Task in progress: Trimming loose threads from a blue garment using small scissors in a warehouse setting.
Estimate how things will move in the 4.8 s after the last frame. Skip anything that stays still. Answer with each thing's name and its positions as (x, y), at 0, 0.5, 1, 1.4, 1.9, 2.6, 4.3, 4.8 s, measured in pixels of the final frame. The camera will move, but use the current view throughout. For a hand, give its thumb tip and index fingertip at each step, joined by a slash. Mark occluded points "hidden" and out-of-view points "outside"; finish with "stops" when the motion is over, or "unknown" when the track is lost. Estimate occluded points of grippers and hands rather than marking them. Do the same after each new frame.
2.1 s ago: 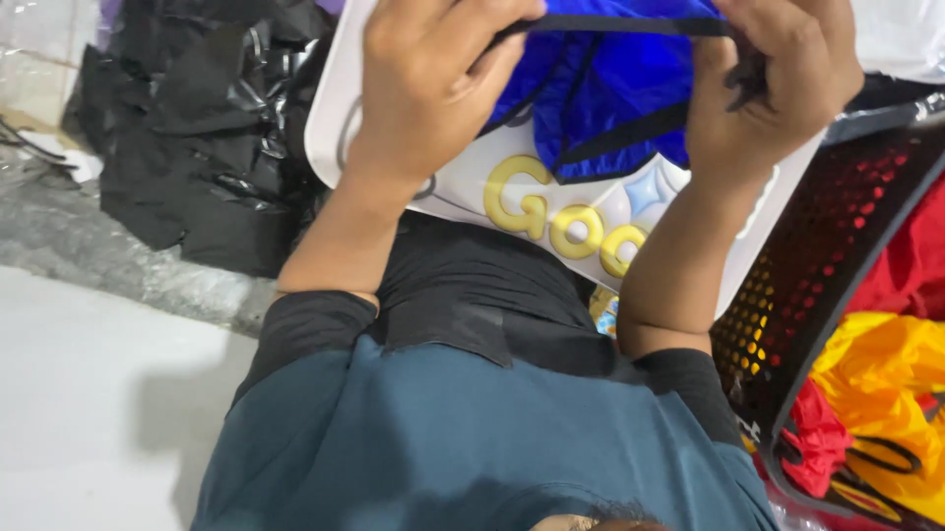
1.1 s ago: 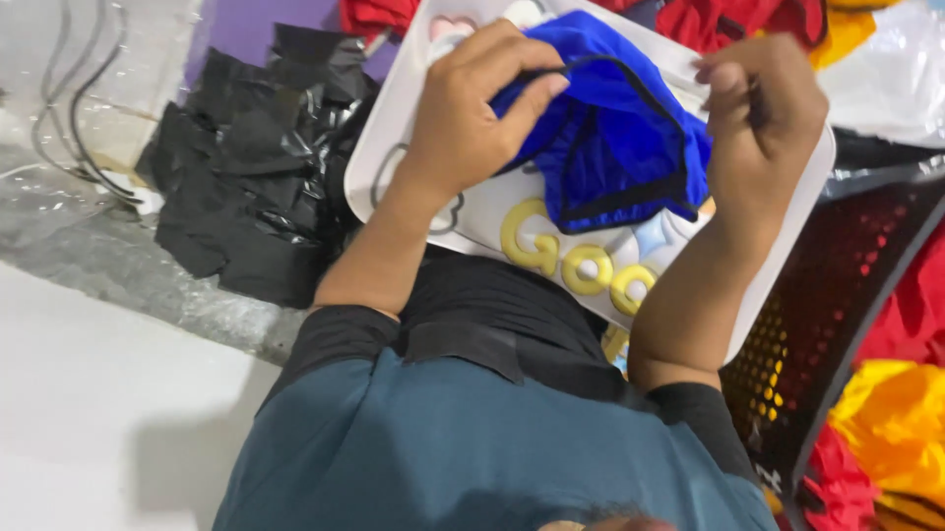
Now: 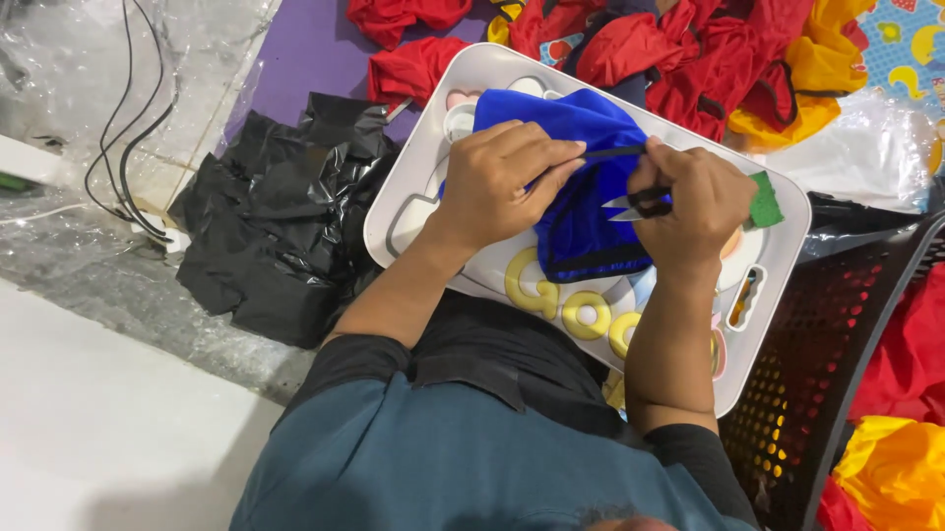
blue garment with black trim: (579, 180) (585, 188) (579, 190) (610, 185) (599, 187) (608, 188) (605, 189) (607, 197)
small black thread snips: (639, 204) (650, 207) (628, 225) (700, 213) (694, 227) (766, 182) (719, 206) (753, 215)
left hand: (574, 160)/(581, 150) (571, 149)/(583, 139) (583, 166)/(603, 155) (564, 142)/(560, 157) (541, 142)/(554, 122) (525, 129)/(521, 146) (518, 129)/(516, 126) (488, 61)/(468, 89)
right hand: (648, 154)/(654, 146) (635, 161)/(642, 157) (608, 179)/(622, 166) (691, 172)/(709, 169) (661, 170)/(672, 167) (718, 139)/(720, 156) (715, 165)/(723, 163) (745, 171)/(752, 175)

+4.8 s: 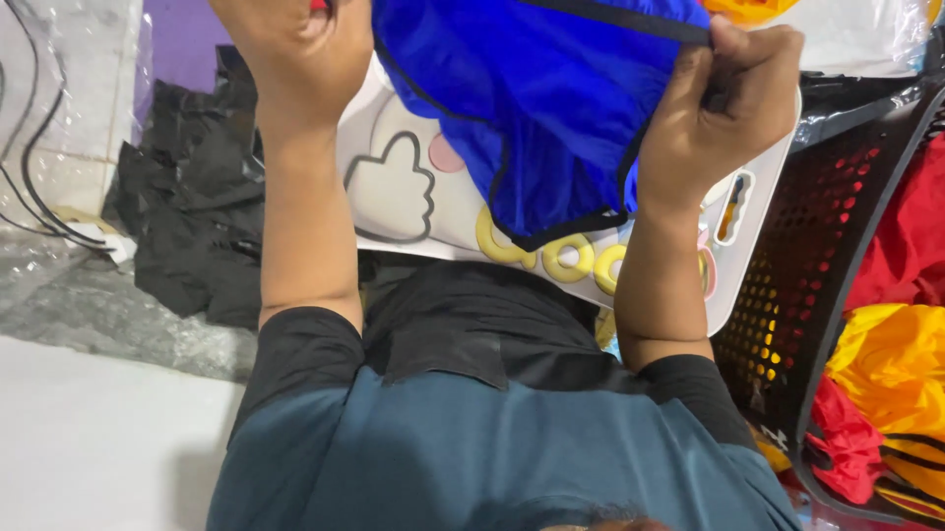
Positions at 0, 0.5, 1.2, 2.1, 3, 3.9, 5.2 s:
blue garment with black trim: (539, 111) (572, 126) (649, 152) (656, 112) (630, 135) (608, 166) (651, 149)
small black thread snips: (718, 91) (722, 113) (724, 185) (880, 168) (904, 142) (685, 148) (849, 192)
right hand: (703, 35)/(710, 39) (666, 69)/(693, 71) (674, 141)/(734, 105) (859, 109)/(874, 116) (832, 122)/(838, 120) (681, 82)/(704, 93) (801, 144)/(834, 164)

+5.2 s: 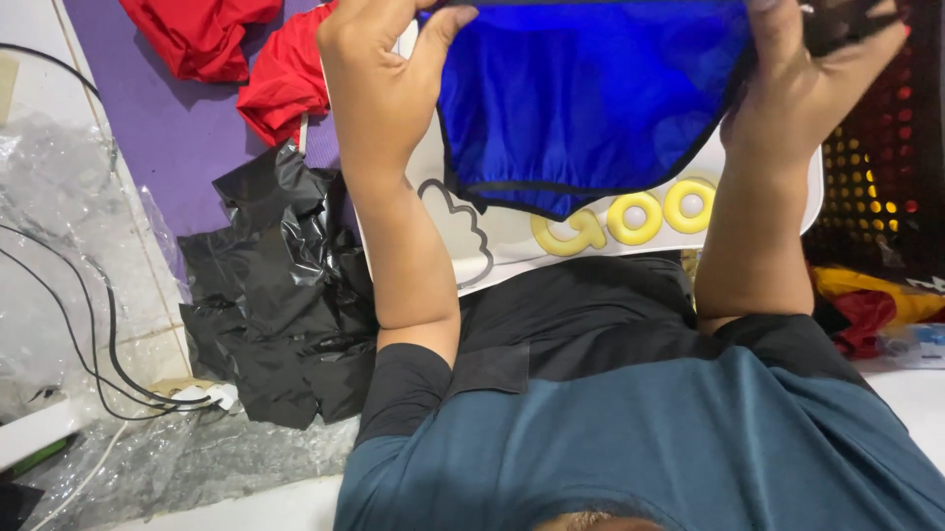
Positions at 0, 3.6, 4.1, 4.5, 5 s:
blue garment with black trim: (583, 100) (590, 116) (598, 119) (588, 117) (562, 137)
small black thread snips: (848, 24) hidden hidden hidden (634, 51)
left hand: (471, 14)/outside (472, 57)/(479, 16) (531, 46)/(519, 19) (505, 21)/outside (534, 36)/outside

